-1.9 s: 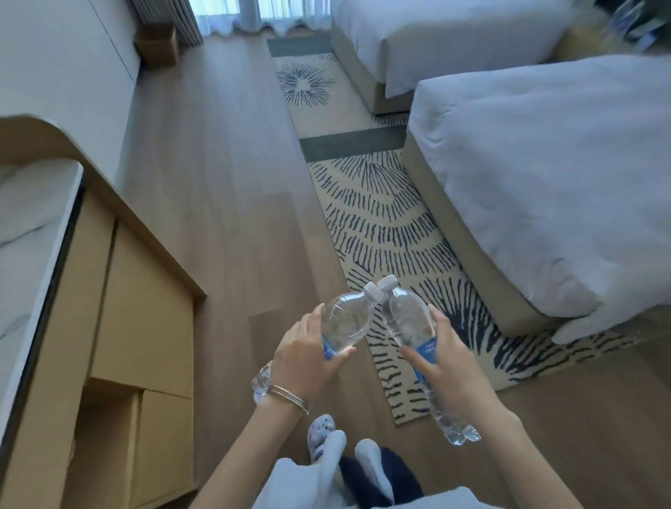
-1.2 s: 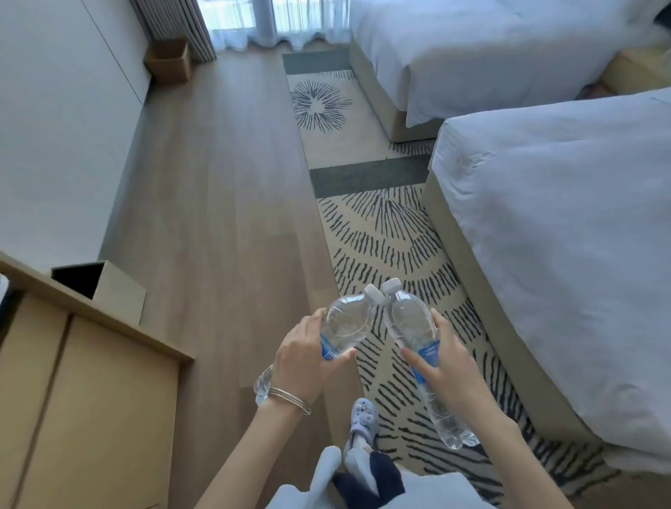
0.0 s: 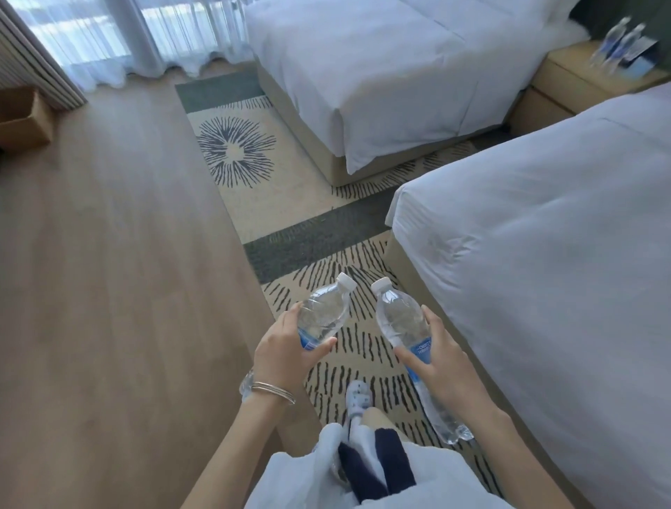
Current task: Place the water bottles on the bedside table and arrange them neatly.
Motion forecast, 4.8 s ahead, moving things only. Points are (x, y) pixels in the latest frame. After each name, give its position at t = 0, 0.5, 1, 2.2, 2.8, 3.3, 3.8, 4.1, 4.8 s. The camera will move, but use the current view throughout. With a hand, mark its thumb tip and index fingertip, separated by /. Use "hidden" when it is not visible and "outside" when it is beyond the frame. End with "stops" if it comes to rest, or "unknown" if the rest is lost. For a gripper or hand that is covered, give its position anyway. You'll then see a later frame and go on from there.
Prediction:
clear water bottle with blue label: (311, 327) (337, 179) (347, 124) (391, 23) (461, 22) (513, 2) outside outside (623, 6)
clear water bottle with blue label: (419, 357) (413, 166) (404, 105) (433, 3) (492, 6) outside outside outside outside
left hand: (334, 340)/(301, 303) (355, 183)/(331, 160) (358, 127)/(341, 112) (397, 26)/(391, 15) (464, 26)/(463, 18) (518, 4)/outside outside outside (628, 7)/(624, 5)
right hand: (393, 346)/(420, 300) (396, 183)/(417, 161) (392, 128)/(411, 113) (425, 25)/(443, 25) (483, 30)/(501, 32) (535, 5)/(552, 9) outside outside (633, 6)/(650, 7)

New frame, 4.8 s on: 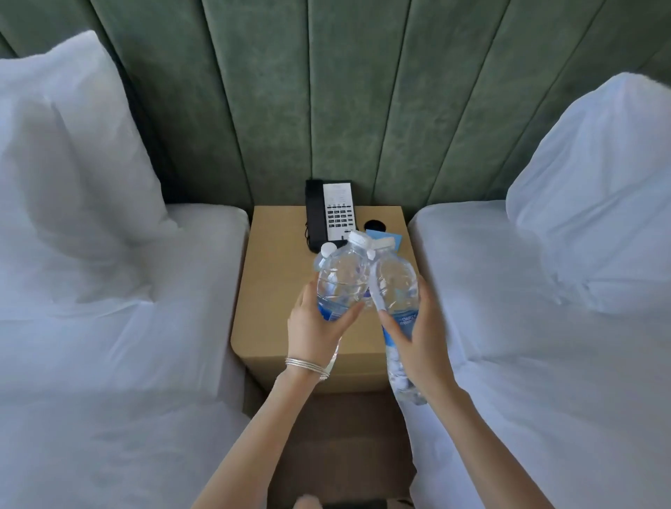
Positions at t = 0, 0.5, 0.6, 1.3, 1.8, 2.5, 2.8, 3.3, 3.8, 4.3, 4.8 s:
clear water bottle with blue label: (338, 296) (341, 319) (341, 321) (346, 313) (345, 314) (337, 323) (326, 318) (292, 304) (274, 263) (273, 272) (275, 263)
clear water bottle with blue label: (399, 317) (379, 320) (378, 322) (398, 306) stops
left hand: (360, 303)/(333, 284) (360, 313)/(339, 288) (359, 316)/(339, 292) (362, 308)/(341, 291) (357, 318)/(331, 295) (344, 341)/(327, 313) (329, 337)/(315, 313) (306, 320)/(284, 300) (289, 282)/(267, 263) (290, 303)/(268, 281) (298, 294)/(291, 273)
right hand: (379, 307)/(407, 274) (369, 313)/(397, 290) (371, 313)/(399, 294) (382, 309)/(419, 293) (377, 325)/(404, 315) (364, 347)/(366, 333) (339, 340)/(340, 319) (326, 332)/(322, 317) (311, 332)/(308, 313) (321, 326)/(325, 306) (312, 340)/(316, 329)

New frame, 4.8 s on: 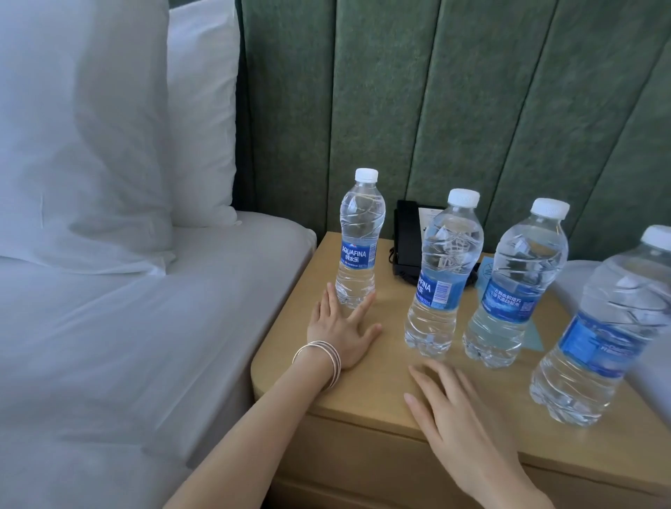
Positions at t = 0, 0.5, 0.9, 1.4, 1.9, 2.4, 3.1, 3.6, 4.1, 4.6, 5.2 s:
clear water bottle with blue label: (360, 239) (364, 227) (369, 219) (372, 205) (376, 201) (376, 200) (379, 198) stops
clear water bottle with blue label: (443, 276) (443, 276) (443, 276) (443, 276) (443, 276) (443, 276) (443, 276) (443, 276) (425, 271) (393, 253) (358, 213)
left hand: (378, 321)/(371, 287) (373, 306)/(357, 280) (382, 297)/(367, 271) (382, 272)/(370, 253) (383, 264)/(375, 249) (380, 258)/(369, 234) (382, 255)/(376, 244) (388, 310)/(384, 292) (424, 328)/(402, 296) (385, 306)/(373, 276) (359, 258)/(350, 240)
right hand: (406, 390)/(406, 382) (406, 385)/(407, 386) (406, 381)/(403, 383) (407, 375)/(399, 379) (405, 379)/(399, 377) (398, 391)/(398, 375) (400, 402)/(397, 375) (412, 386)/(418, 351) (423, 378)/(426, 333) (387, 347)/(397, 310) (353, 279)/(364, 254)

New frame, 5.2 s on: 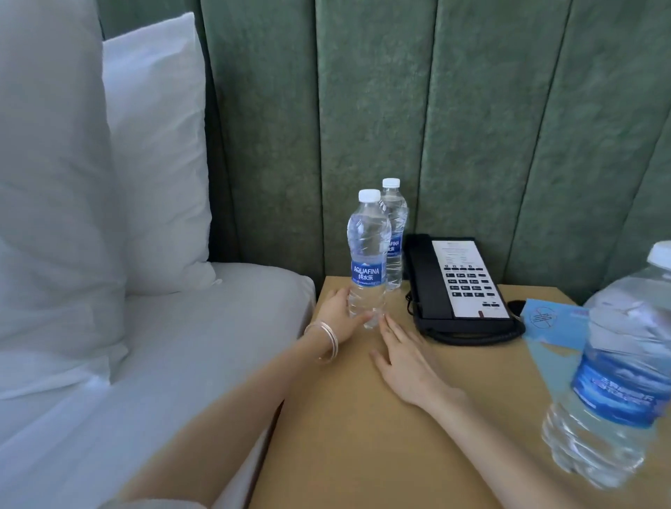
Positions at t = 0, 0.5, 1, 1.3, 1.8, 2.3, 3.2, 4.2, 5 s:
clear water bottle with blue label: (368, 260) (359, 237) (356, 234) (356, 234) (376, 234) stops
clear water bottle with blue label: (624, 373) (624, 373) (624, 373) (624, 373) (624, 373) (624, 373) (563, 386) (531, 375) (370, 290)
left hand: (373, 313)/(359, 289) (367, 283)/(351, 260) (364, 277)/(343, 260) (365, 278)/(343, 259) (354, 344)/(343, 321) (538, 503)/(505, 423) (539, 490)/(511, 401) (522, 464)/(473, 393) (382, 348)/(346, 318)
right hand: (370, 345)/(379, 309) (361, 317)/(369, 289) (357, 312)/(369, 286) (357, 311)/(369, 287) (375, 343)/(380, 320) outside outside/(580, 445) outside/(550, 464) (389, 406)/(398, 356)

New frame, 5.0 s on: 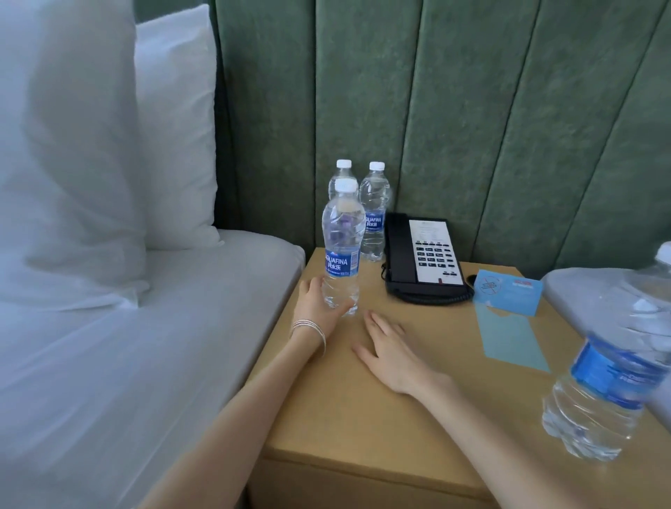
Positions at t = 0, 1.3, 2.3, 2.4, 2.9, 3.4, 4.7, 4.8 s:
clear water bottle with blue label: (616, 362) (616, 362) (616, 362) (616, 362) (596, 345) (510, 313) (497, 310) (490, 305)
clear water bottle with blue label: (343, 249) (339, 217) stops
left hand: (352, 299)/(326, 276) (347, 259)/(327, 246) (462, 394)/(459, 359) (505, 415)/(493, 370) (559, 431)/(530, 378) (498, 397)/(473, 355) (507, 381)/(461, 333) (484, 371)/(460, 332)
right hand: (352, 340)/(365, 306) (340, 305)/(342, 283) (504, 453)/(489, 426) (566, 473)/(556, 453) (575, 471)/(588, 418) (517, 437)/(512, 409) (508, 438)/(506, 390) (504, 440)/(500, 386)

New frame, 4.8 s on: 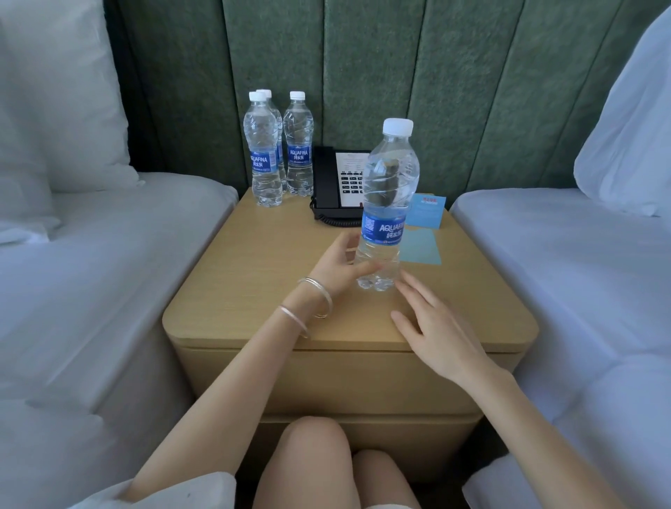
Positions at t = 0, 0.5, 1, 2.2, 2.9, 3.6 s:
clear water bottle with blue label: (386, 210) (316, 197) (289, 171) (298, 155) stops
left hand: (382, 264)/(366, 238) (326, 245)/(301, 226) (297, 211)/(274, 204) (299, 187)/(279, 186) (272, 195)/(254, 181) (275, 196)/(254, 183)
right hand: (391, 310)/(393, 273) (327, 297)/(328, 269) (287, 266)/(295, 239) (287, 244)/(295, 221) stops

